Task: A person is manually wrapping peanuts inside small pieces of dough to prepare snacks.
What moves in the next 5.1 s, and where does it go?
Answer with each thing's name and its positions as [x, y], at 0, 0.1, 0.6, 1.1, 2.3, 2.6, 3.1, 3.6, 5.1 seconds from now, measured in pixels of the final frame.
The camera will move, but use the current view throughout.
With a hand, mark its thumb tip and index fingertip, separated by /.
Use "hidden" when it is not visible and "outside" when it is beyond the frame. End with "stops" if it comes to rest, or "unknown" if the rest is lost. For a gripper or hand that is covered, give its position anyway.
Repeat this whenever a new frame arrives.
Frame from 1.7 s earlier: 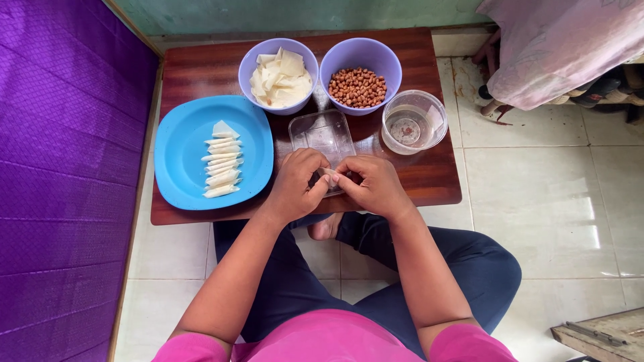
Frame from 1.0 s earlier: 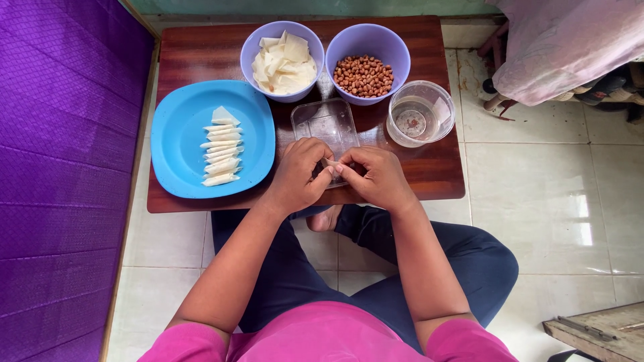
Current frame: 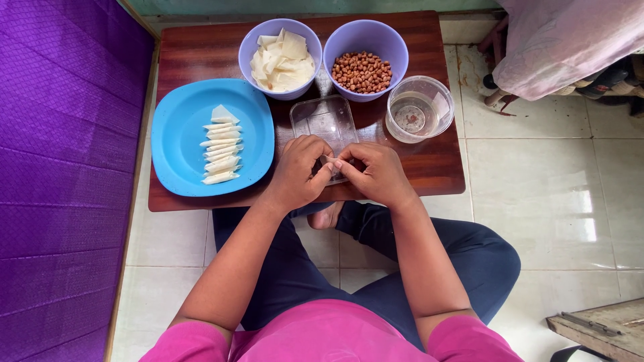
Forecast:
right hand: [339, 165]/[342, 168] [338, 165]/[342, 169] [338, 165]/[342, 168] [339, 164]/[342, 168] [338, 166]/[342, 170] [339, 166]/[343, 170] [339, 167]/[343, 171] [339, 165]/[344, 170] [346, 152]/[345, 149]

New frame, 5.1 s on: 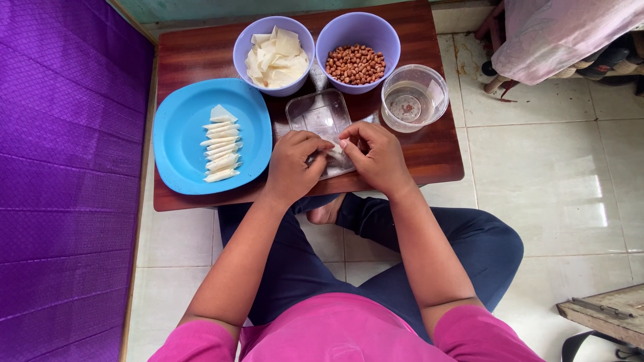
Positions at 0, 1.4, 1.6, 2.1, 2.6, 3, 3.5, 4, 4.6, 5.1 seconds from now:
left hand: [322, 153]/[333, 150] [339, 138]/[346, 130] [347, 73]/[355, 68] [349, 69]/[347, 73] [354, 67]/[352, 70] [360, 72]/[357, 75] [335, 137]/[336, 134] [329, 146]/[330, 136] [333, 151]/[332, 140] [327, 151]/[319, 137]
right hand: [342, 144]/[341, 141] [352, 118]/[350, 113] [365, 71]/[367, 63] [371, 58]/[371, 67] [370, 56]/[368, 63] [376, 55]/[372, 29] [335, 132]/[330, 129] [330, 145]/[328, 138] [338, 145]/[340, 138] [338, 146]/[338, 137]

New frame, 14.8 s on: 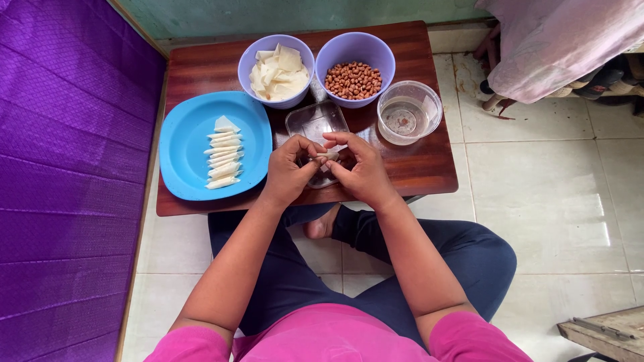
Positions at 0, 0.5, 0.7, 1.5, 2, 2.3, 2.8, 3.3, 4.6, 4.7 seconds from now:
left hand: [327, 160]/[314, 159] [327, 161]/[315, 161] [327, 161]/[315, 160] [322, 160]/[311, 153] [325, 161]/[314, 149] [324, 161]/[314, 149] [312, 163]/[317, 150] [326, 163]/[320, 149] stops
right hand: [326, 164]/[323, 136] [324, 161]/[325, 135] [324, 160]/[325, 136] [324, 156]/[321, 148] [321, 156]/[321, 149] [322, 157]/[322, 150] [324, 161]/[323, 152] [326, 164]/[320, 157] [329, 161]/[326, 146] [330, 160]/[327, 144]

